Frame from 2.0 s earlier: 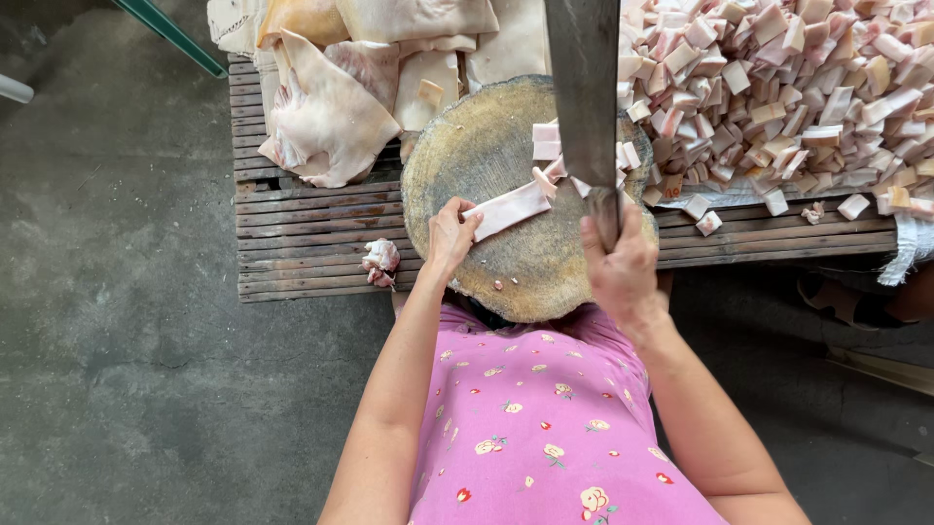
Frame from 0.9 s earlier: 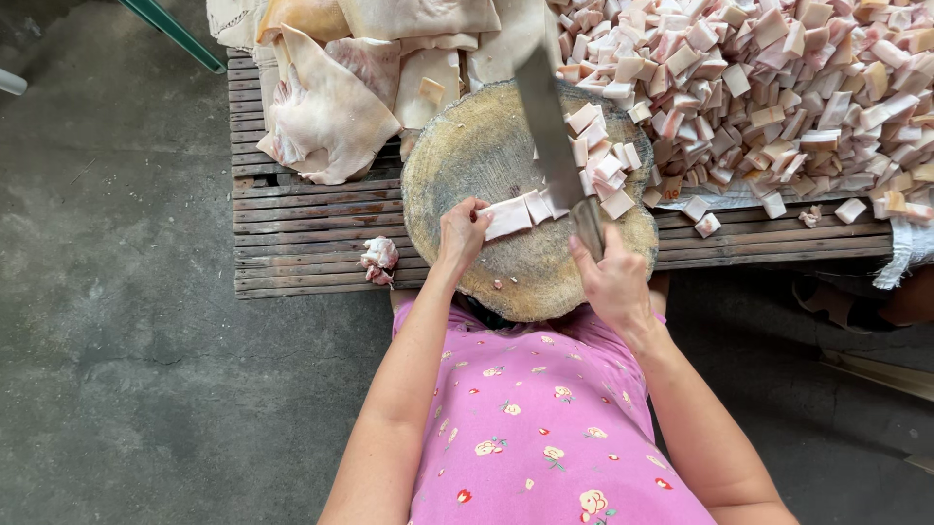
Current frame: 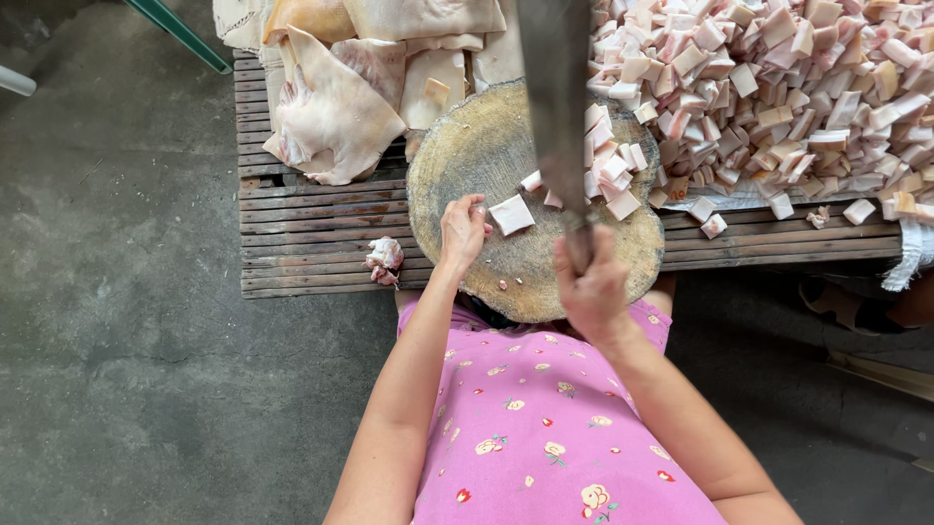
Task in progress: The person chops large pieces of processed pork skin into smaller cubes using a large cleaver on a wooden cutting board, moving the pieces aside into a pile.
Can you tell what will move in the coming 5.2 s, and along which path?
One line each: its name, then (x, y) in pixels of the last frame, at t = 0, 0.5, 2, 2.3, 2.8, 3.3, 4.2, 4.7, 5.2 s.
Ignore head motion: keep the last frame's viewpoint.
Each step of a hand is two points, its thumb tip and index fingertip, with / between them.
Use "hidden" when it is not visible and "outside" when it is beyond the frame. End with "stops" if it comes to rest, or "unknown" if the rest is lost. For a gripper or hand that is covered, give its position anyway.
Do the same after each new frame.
large steel cleaver: (559, 117) (514, 172) (776, 76) (831, 44) (748, 88) outside (642, 177) stops
narrow strip of pork skin: (511, 216) (514, 241) hidden hidden hidden hidden hidden hidden hidden
handful of pork skin cubes: (606, 160) (606, 160) outside hidden hidden hidden hidden hidden hidden
pork skin sheet with pink patch: (330, 114) (330, 114) (330, 114) (330, 114) (330, 114) (330, 114) (338, 122) (290, 123) (518, 204)
left hand: (477, 209)/(481, 199) (507, 237)/(504, 230) (707, 35)/(749, 9) (670, 70)/(695, 15) (677, 97)/(668, 77) (669, 11)/outside (396, 173)/(364, 119) (289, 91)/(285, 74) (468, 108)/(452, 106)
right hand: (559, 244)/(574, 240) (544, 242)/(555, 249) (742, 149)/(741, 160) (769, 154)/(790, 154) (740, 162)/(756, 164) (855, 36)/(867, 40) (638, 259)/(655, 259) stops

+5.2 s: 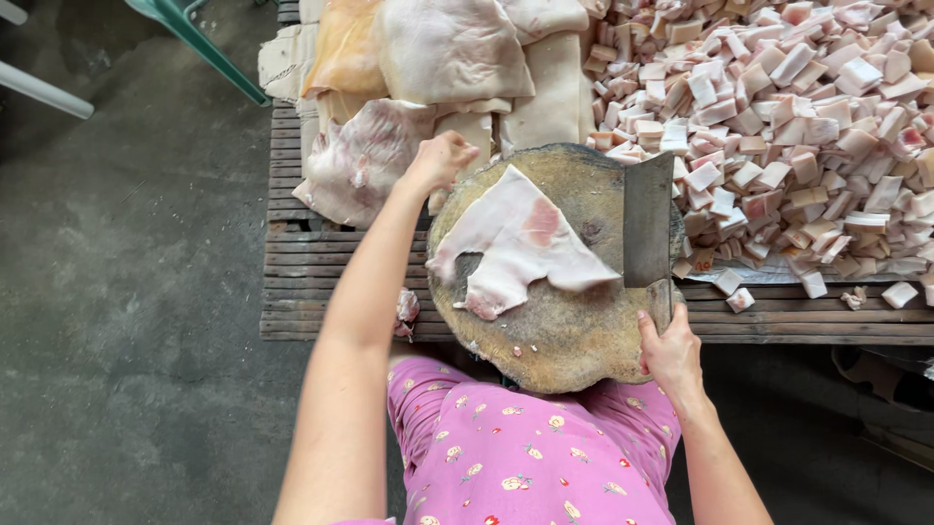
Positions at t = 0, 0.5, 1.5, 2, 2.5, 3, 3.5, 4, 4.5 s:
large steel cleaver: (648, 233) (651, 231) (587, 258) (558, 225) (568, 240) (507, 155) (492, 191) (503, 177) (491, 141)
pork skin sheet with pink patch: (518, 245) (518, 245) (541, 248) (538, 239) (527, 246) (518, 247) (537, 243) (550, 254) (550, 254)
small pork skin scrap: hidden hidden hidden hidden hidden hidden hidden (471, 223) (491, 231)
left hand: (477, 152)/(463, 148) (518, 129)/(512, 123) (517, 226)/(522, 203) (476, 218)/(469, 214) (496, 231)/(489, 221) (467, 224)/(460, 214) (471, 239)/(468, 227) (467, 228)/(472, 228) (474, 236)/(465, 236)
right hand: (639, 313)/(658, 314) (640, 310)/(663, 303) (606, 346)/(627, 333) (579, 307)/(602, 290) (587, 318)/(610, 306) (538, 270)/(558, 250) (520, 262)/(542, 252) (529, 252)/(543, 245) (527, 257)/(543, 253)

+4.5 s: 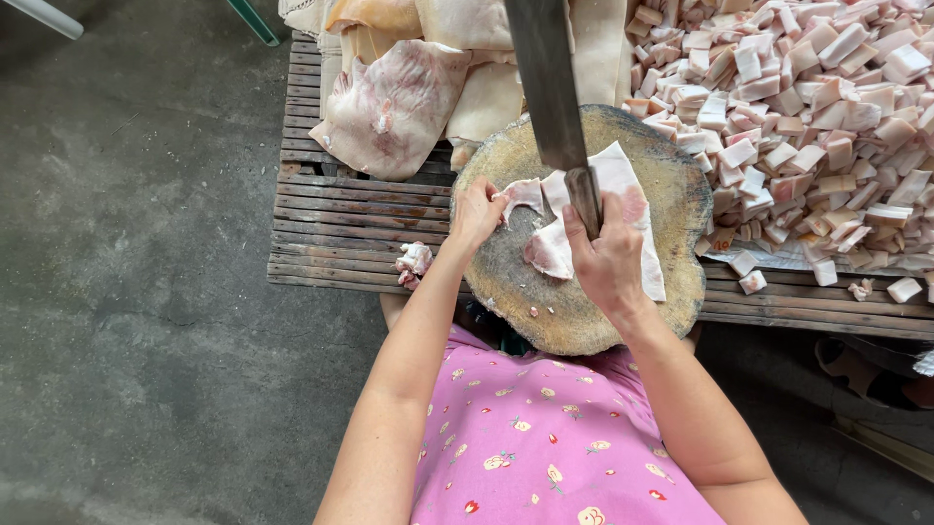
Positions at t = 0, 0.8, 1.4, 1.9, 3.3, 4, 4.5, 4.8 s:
large steel cleaver: (550, 95) (526, 103) (604, 151) (704, 214) (597, 155) (550, 213) (577, 204) (634, 222)
pork skin sheet with pink patch: (613, 204) (613, 204) (613, 204) (613, 204) (568, 219) (600, 216) stops
triangular pork skin offcut: hidden hidden hidden hidden hidden (533, 216) (546, 275) (547, 279)
left hand: (504, 200)/(494, 200) (492, 199)/(488, 195) (504, 185)/(501, 177) (623, 127)/(618, 77) (510, 239)/(507, 228) (532, 219)/(533, 217) (505, 265)/(523, 247) (538, 267)/(545, 246)
right hand: (572, 217)/(586, 216) (540, 226)/(557, 213) (604, 256)/(609, 260) (669, 289)/(671, 294) (582, 282)/(601, 268) (570, 293)/(590, 287) (601, 287)/(613, 285) (633, 302)/(661, 297)

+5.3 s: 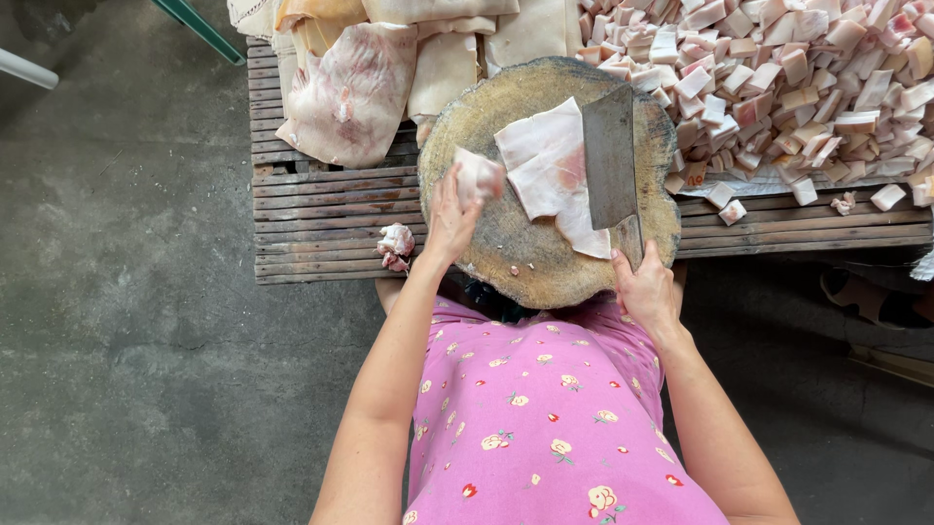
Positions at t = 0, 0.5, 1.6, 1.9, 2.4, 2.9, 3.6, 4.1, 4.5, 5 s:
large steel cleaver: (610, 168) (612, 170) (524, 174) (508, 195) (467, 210) (433, 165) (560, 155) (559, 168) (500, 82) (506, 160)
left hand: (474, 200)/(459, 164) (501, 171)/(489, 167) (501, 194)/(483, 182) (460, 194)/(454, 194) (447, 204)/(441, 196) (422, 200)/(420, 204) (416, 177)/(414, 155) (470, 175)/(466, 164) (466, 185)/(457, 181) (459, 179)/(459, 174)
right hand: (613, 253)/(647, 240) (615, 253)/(642, 243) (555, 257)/(572, 236) (548, 273)/(562, 263) (512, 280)/(533, 272) (479, 232)/(499, 221) (578, 243)/(599, 239) (577, 250)/(593, 247) (522, 214)/(540, 210) (542, 245)/(558, 237)

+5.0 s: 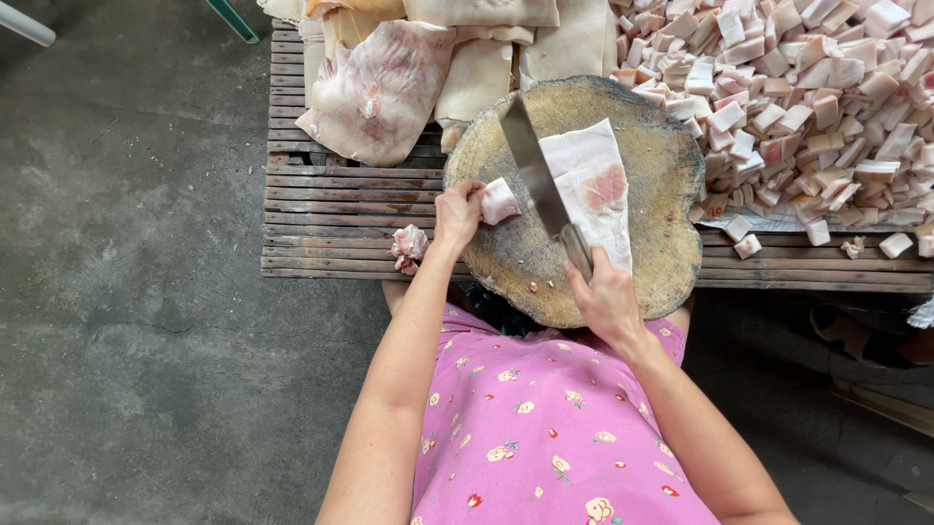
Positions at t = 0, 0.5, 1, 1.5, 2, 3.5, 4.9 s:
large steel cleaver: (537, 175) (489, 183) (587, 167) (685, 189) (685, 189) (646, 166) (612, 176)
pork skin sheet with pink patch: (593, 185) (593, 185) (593, 185) (593, 185) (593, 185) (534, 208) (526, 224)
left hand: (482, 189)/(482, 183) (469, 194)/(466, 188) (479, 196)/(478, 189) (556, 209)/(543, 174) (708, 50)/outside (494, 205)/(479, 206) (490, 216)/(479, 220)
right hand: (566, 263)/(581, 255) (522, 272)/(544, 262) (590, 262)/(593, 268) (668, 269)/(675, 279) (666, 270)/(675, 276) (645, 258)/(663, 253) (624, 256)/(633, 257)

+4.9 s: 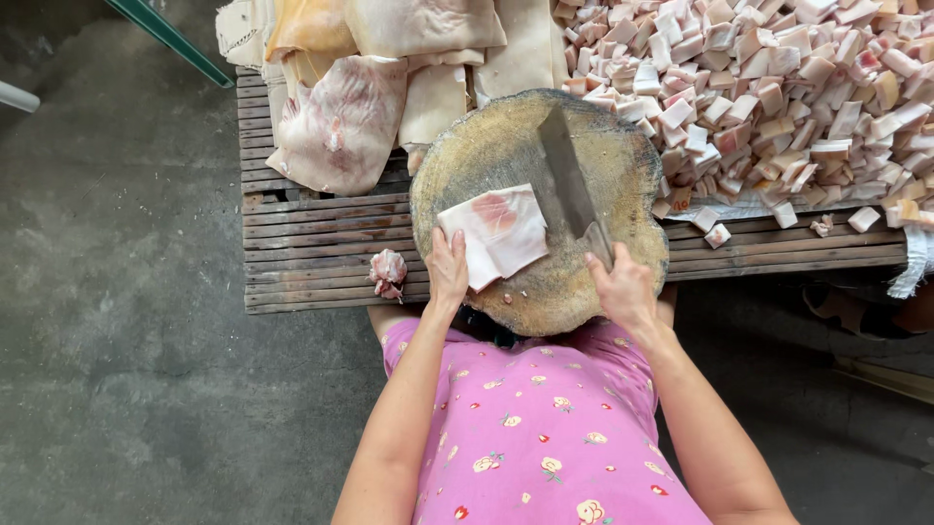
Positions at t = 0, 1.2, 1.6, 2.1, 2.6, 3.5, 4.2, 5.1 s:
large steel cleaver: (569, 178) (544, 179) (559, 169) (549, 188) (515, 193) (522, 200) (514, 187) (453, 158)
pork skin sheet with pink patch: (495, 233) (490, 222) (489, 220) (490, 212) (499, 211) (484, 234) (488, 231) (489, 244)
left hand: (459, 229)/(450, 234) (461, 224)/(453, 219) (461, 217)/(443, 197) (453, 202)/(447, 193) (470, 196)/(463, 176) (462, 204)/(468, 193) (453, 213)/(453, 201) (481, 221)/(476, 211)
right hand: (589, 254)/(600, 254) (568, 247)/(577, 248) (567, 271)/(583, 269) (577, 273)/(595, 264) (547, 283)/(567, 274) (553, 275)/(571, 275) (547, 260)/(564, 258) (495, 233)/(515, 200)

